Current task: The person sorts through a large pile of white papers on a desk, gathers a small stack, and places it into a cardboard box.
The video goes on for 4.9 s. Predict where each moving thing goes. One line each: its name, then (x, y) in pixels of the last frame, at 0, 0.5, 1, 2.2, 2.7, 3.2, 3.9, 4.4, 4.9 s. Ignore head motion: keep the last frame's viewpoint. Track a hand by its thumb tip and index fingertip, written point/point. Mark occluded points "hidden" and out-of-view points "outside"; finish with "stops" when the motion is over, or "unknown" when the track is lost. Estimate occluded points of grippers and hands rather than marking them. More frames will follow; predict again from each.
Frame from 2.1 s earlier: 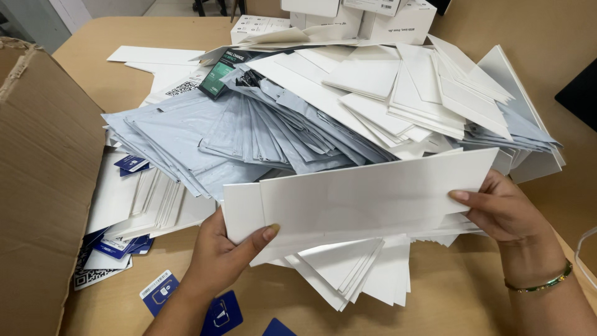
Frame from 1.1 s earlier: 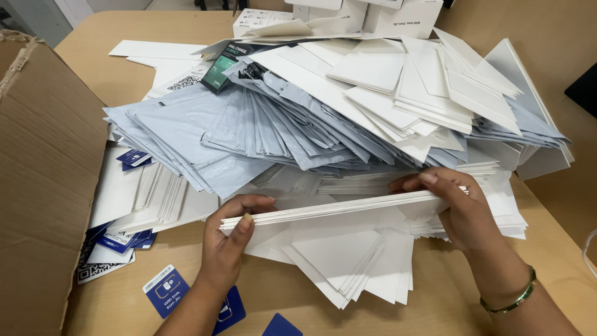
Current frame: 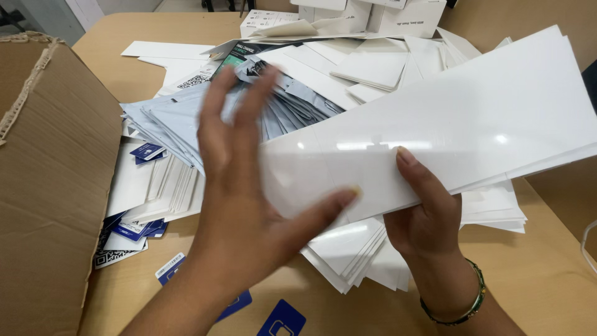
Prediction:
stack of long white paper sheets: (424, 135) (418, 120) outside outside outside outside hidden hidden hidden
left hand: (344, 195)/(261, 83) (299, 206)/(346, 87) (18, 157)/outside outside unknown
right hand: (408, 154)/(403, 132) (392, 139)/(359, 106) (25, 221)/(42, 110) outside outside (175, 270)/(147, 205) (426, 112)/(450, 78) (437, 127)/(449, 98) (465, 63)/(482, 67)

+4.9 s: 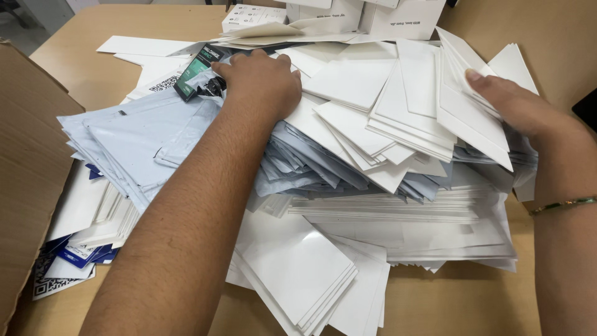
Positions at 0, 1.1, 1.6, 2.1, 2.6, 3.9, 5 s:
stack of long white paper sheets: hidden (401, 72) (324, 78) (331, 88) (338, 88) (311, 88) (407, 71)
left hand: (295, 72)/(277, 63) (281, 72)/(277, 70) (338, 101)/(331, 75) (312, 132)/(306, 107) (338, 90)/(296, 45) (305, 85)/(255, 30) (340, 34)/(345, 6)
right hand: (469, 78)/(491, 80) (406, 130)/(406, 95) (363, 133)/(351, 103) (365, 144)/(396, 92) (355, 153)/(389, 103) (350, 145)/(355, 99) (501, 49)/(447, 25)

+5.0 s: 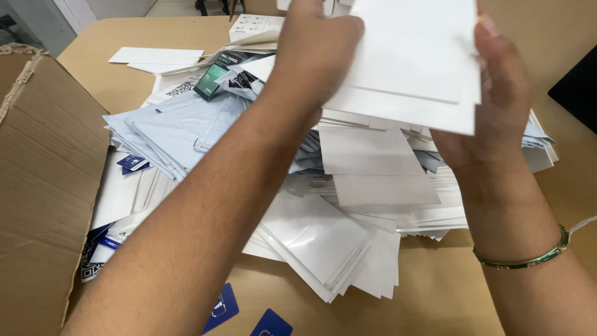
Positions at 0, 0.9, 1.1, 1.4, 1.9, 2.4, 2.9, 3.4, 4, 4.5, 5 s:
stack of long white paper sheets: (410, 61) (454, 135) (449, 134) (447, 135) (447, 135) (456, 129) (478, 130) (476, 132) (469, 141) (454, 133) (413, 134)
left hand: (356, 33)/(357, 11) (373, 116)/(336, 70) (350, 115)/(334, 60) (334, 109)/(330, 53) (379, 55)/(352, 30) (421, 111)/(406, 85) (384, 137)/(347, 100) (357, 162)/(378, 132) (357, 102)/(386, 78) (362, 154)/(417, 141) (323, 192)/(287, 139)
right hand: (483, 40)/(441, 24) (491, 150)/(455, 110) (478, 151)/(461, 124) (477, 139)/(422, 93) (479, 132)/(442, 100) (485, 121)/(460, 109) (511, 135)/(491, 119) (512, 132)/(495, 118) (509, 124)/(474, 98) (459, 126)/(435, 112) (428, 130)/(407, 117)

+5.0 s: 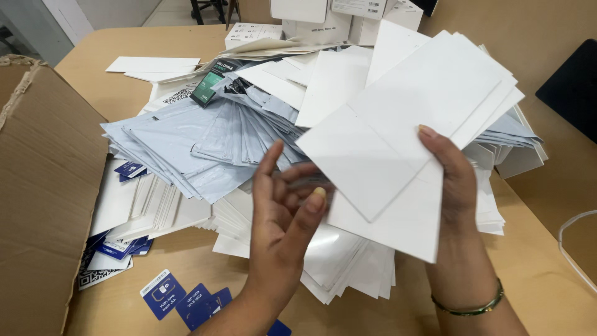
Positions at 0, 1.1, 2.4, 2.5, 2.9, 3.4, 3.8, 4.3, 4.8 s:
stack of long white paper sheets: (410, 135) (347, 213) (321, 217) (321, 219) (322, 223) (314, 231) (340, 184) (125, 74) outside
left hand: (323, 193)/(287, 141) (261, 229)/(263, 212) (229, 214)/(243, 192) (224, 210)/(245, 205) (245, 214)/(248, 206) (242, 230)/(204, 185) (259, 195)/(289, 123) (115, 163)/outside outside
right hand: (425, 132)/(405, 119) (432, 214)/(427, 196) (426, 199)/(410, 186) (424, 195)/(412, 180) (423, 197)/(398, 201) (450, 236)/(416, 222) (482, 155)/(455, 168) (315, 59)/(291, 54) (58, 242)/(70, 186)

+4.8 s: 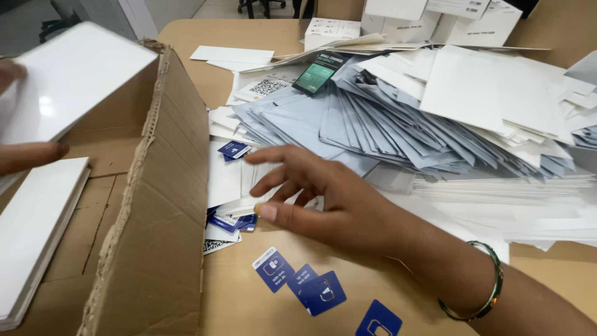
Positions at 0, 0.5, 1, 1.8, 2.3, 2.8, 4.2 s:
stack of long white paper sheets: (56, 98) (27, 195) (31, 210) (35, 212) (38, 215) (38, 215) hidden
left hand: (77, 156)/(20, 78) (88, 214)/(47, 188) (84, 227)/(46, 211) (76, 237)/(44, 230) (67, 234)/(38, 229) (116, 131)/(90, 92) (527, 171)/(519, 112)
right hand: (269, 213)/(251, 166) (141, 313)/(83, 244) (138, 292)/(87, 255) (147, 310)/(99, 250) (144, 301)/(93, 252) (340, 242)/(331, 210) (544, 145)/(556, 108)

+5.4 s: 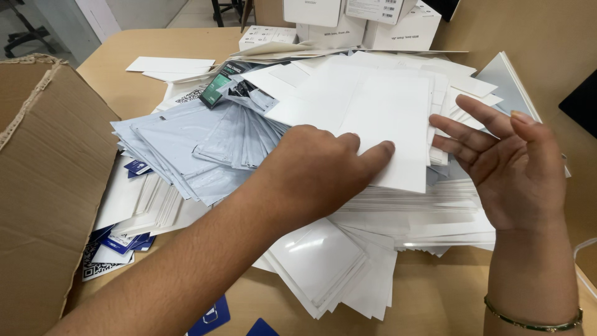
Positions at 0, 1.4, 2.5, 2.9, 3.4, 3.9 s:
stack of long white paper sheets: (384, 131) (447, 131) (499, 139) (497, 133) (514, 123) (518, 137)
left hand: (360, 163)/(384, 142) (400, 129)/(365, 88) (480, 278)/(468, 164) (495, 259)/(451, 139) (484, 237)/(457, 138) (461, 151)/(438, 120)
right hand: (520, 117)/(467, 111) (480, 131)/(508, 100) (518, 145)/(478, 111) (534, 116)/(490, 101) (593, 131)/(512, 83) (594, 125)/(516, 93)

